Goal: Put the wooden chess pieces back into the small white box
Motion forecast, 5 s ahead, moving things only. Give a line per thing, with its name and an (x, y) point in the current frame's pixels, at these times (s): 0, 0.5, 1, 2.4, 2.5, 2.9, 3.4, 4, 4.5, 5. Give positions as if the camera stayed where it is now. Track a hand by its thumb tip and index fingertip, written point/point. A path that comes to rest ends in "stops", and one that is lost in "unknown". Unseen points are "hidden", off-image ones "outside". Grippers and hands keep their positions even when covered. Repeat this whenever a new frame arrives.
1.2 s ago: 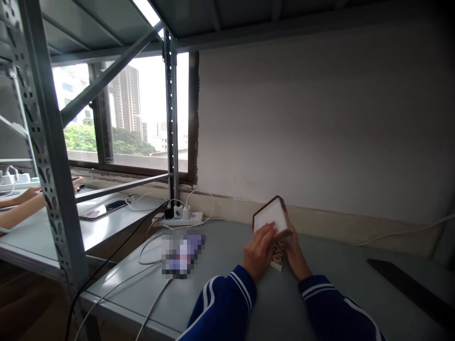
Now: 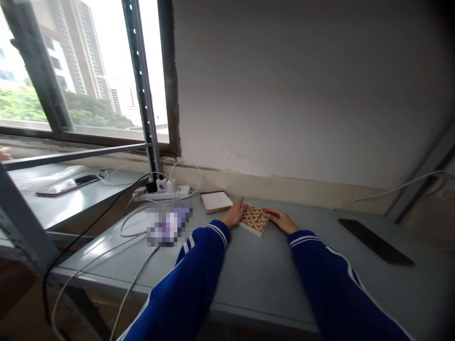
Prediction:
small white box of chess pieces: (254, 220) (253, 233) stops
round wooden chess piece: hidden hidden hidden (269, 222) (269, 222) (269, 222) (269, 222) (270, 221) (279, 216) hidden
left hand: (245, 204)/(245, 200) (241, 215)/(244, 212) stops
right hand: (264, 215)/(260, 210) (267, 225)/(262, 221) (268, 224)/(267, 221) (268, 225)/(266, 221) (268, 225)/(266, 221) (268, 225)/(267, 222) (269, 225)/(267, 220) (268, 225)/(268, 222) (277, 219)/(277, 213) (265, 229)/(264, 228)

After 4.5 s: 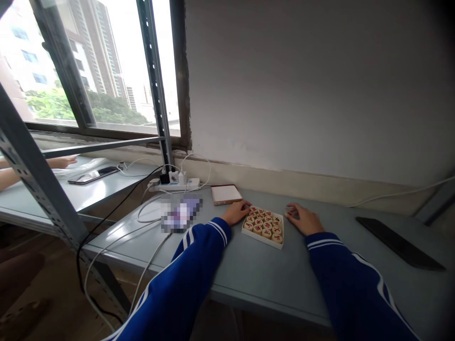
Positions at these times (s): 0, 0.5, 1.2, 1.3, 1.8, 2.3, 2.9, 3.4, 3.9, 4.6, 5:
round wooden chess piece: (275, 216) (275, 214) (295, 214) (295, 213) hidden hidden hidden hidden hidden hidden hidden
round wooden chess piece: hidden hidden hidden hidden (278, 225) (279, 225) (289, 218) hidden hidden hidden hidden
round wooden chess piece: hidden hidden hidden hidden hidden hidden hidden (276, 234) (275, 234) (280, 213) (286, 216)
right hand: (287, 214)/(287, 207) (275, 222)/(274, 221) (292, 214)/(296, 212) (294, 214)/(297, 212) (275, 223)/(275, 224) (277, 228)/(276, 224) (287, 216)/(288, 214) (276, 220)/(274, 222) (276, 239)/(273, 234) (278, 214)/(276, 212) (286, 212)/(285, 212)

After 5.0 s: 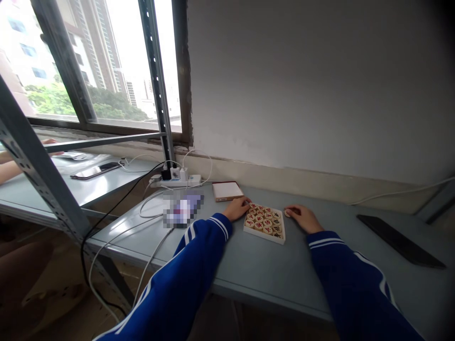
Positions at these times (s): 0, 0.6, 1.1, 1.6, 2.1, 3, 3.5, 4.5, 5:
round wooden chess piece: hidden hidden (271, 214) (272, 214) (278, 205) (299, 211) hidden hidden hidden
round wooden chess piece: hidden hidden hidden hidden hidden hidden (271, 219) (299, 214) hidden
right hand: (286, 209)/(286, 209) (290, 211)/(287, 205) (275, 215)/(265, 208) (275, 217)/(268, 211) (277, 209)/(279, 204) (303, 212)/(294, 208) (273, 223)/(272, 220) (301, 214)/(299, 214) (273, 230)/(266, 224)

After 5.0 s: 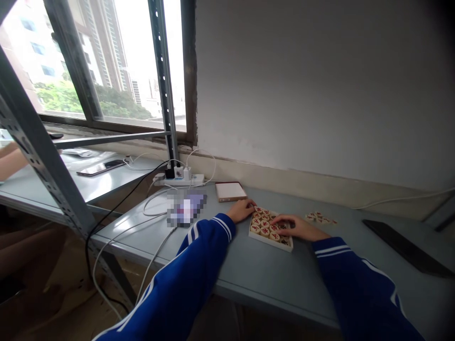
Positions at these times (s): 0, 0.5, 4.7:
right hand: (277, 233)/(270, 226) (280, 235)/(270, 229) (272, 218)/(262, 211)

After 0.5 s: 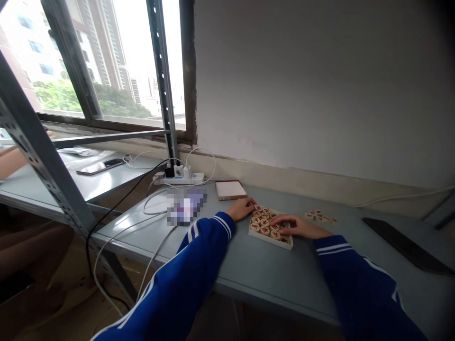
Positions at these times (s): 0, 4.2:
right hand: (280, 233)/(270, 227) (272, 217)/(262, 209)

